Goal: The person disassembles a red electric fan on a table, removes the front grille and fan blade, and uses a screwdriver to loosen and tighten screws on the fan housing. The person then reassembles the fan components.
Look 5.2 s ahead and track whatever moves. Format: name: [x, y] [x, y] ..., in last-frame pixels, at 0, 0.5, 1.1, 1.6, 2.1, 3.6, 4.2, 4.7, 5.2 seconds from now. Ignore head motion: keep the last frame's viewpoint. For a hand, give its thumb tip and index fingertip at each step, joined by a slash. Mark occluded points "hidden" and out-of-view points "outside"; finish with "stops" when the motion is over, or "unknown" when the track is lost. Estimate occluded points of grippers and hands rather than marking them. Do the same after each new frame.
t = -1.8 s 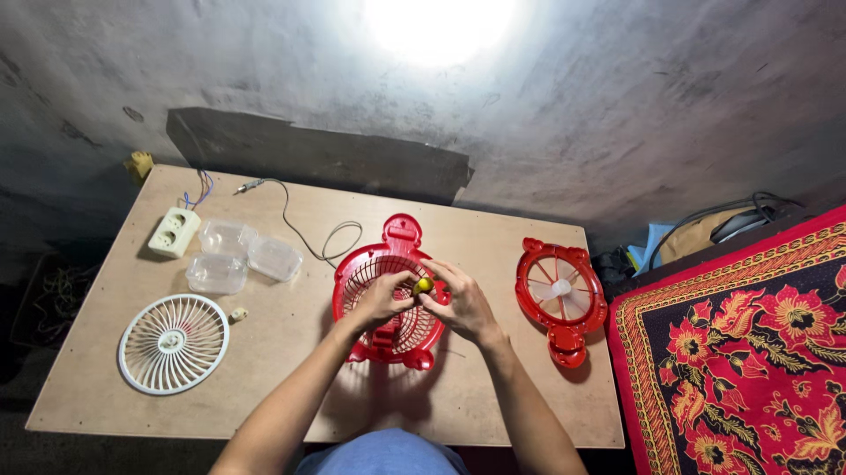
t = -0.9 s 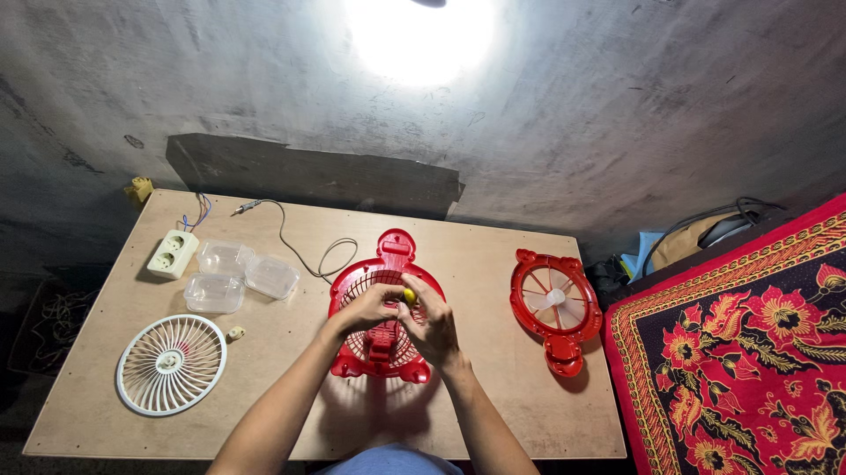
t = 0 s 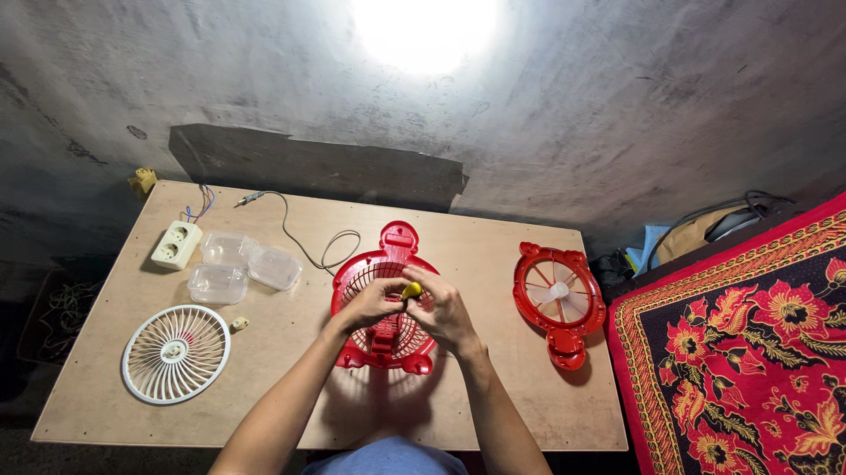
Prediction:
left hand: [404, 307]/[417, 290] [410, 322]/[414, 275] [411, 306]/[406, 283] [404, 303]/[418, 280] [412, 315]/[421, 271] [411, 302]/[410, 278] [411, 302]/[419, 286] [411, 309]/[419, 262] [411, 300]/[419, 284]

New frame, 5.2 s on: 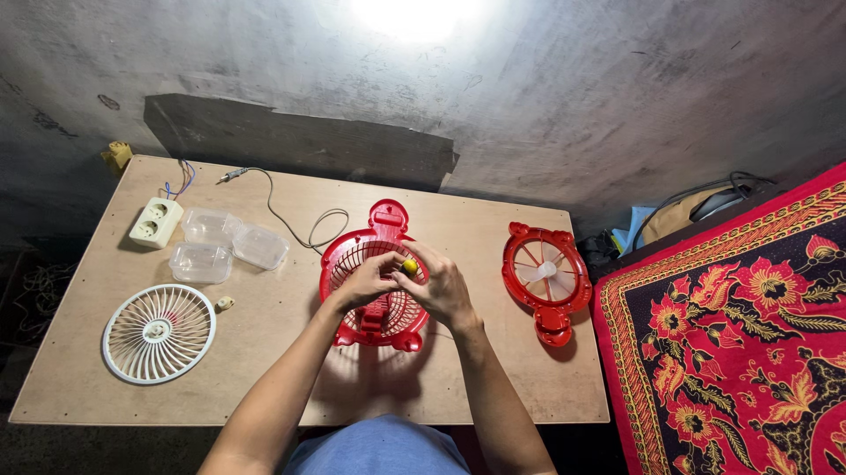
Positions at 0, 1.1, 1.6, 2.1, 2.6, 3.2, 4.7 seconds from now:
left hand: [403, 283]/[411, 267] [404, 288]/[405, 266] [395, 286]/[410, 264] [406, 286]/[399, 258] [395, 283]/[408, 260] [392, 290]/[406, 245] [400, 289]/[403, 265]
right hand: [397, 274]/[403, 242] [399, 267]/[414, 259] [396, 281]/[392, 257] [392, 268]/[404, 258] [404, 274]/[397, 254] [400, 274]/[397, 254] [392, 269]/[408, 261]

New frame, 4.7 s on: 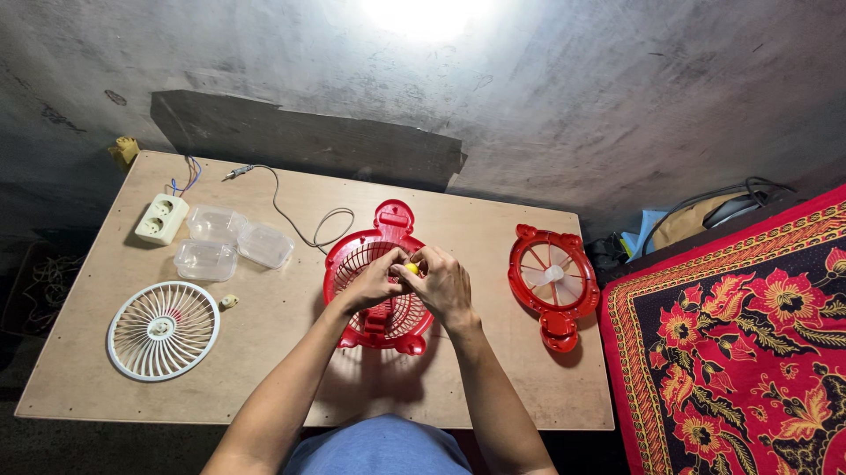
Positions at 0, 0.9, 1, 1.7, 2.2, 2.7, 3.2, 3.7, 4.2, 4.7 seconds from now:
left hand: [405, 289]/[409, 265] [407, 282]/[403, 260] [406, 284]/[404, 260] [405, 290]/[413, 267] [405, 292]/[414, 252] [405, 285]/[412, 269] [405, 281]/[408, 268] [397, 290]/[414, 245] [406, 285]/[409, 272] [399, 286]/[415, 255]
right hand: [398, 269]/[413, 261] [398, 265]/[416, 249] [399, 265]/[415, 256] [402, 266]/[412, 241] [401, 278]/[398, 263] [401, 267]/[414, 259] [401, 263]/[416, 250] [403, 276]/[401, 256] [399, 269]/[412, 253] [405, 277]/[398, 262]

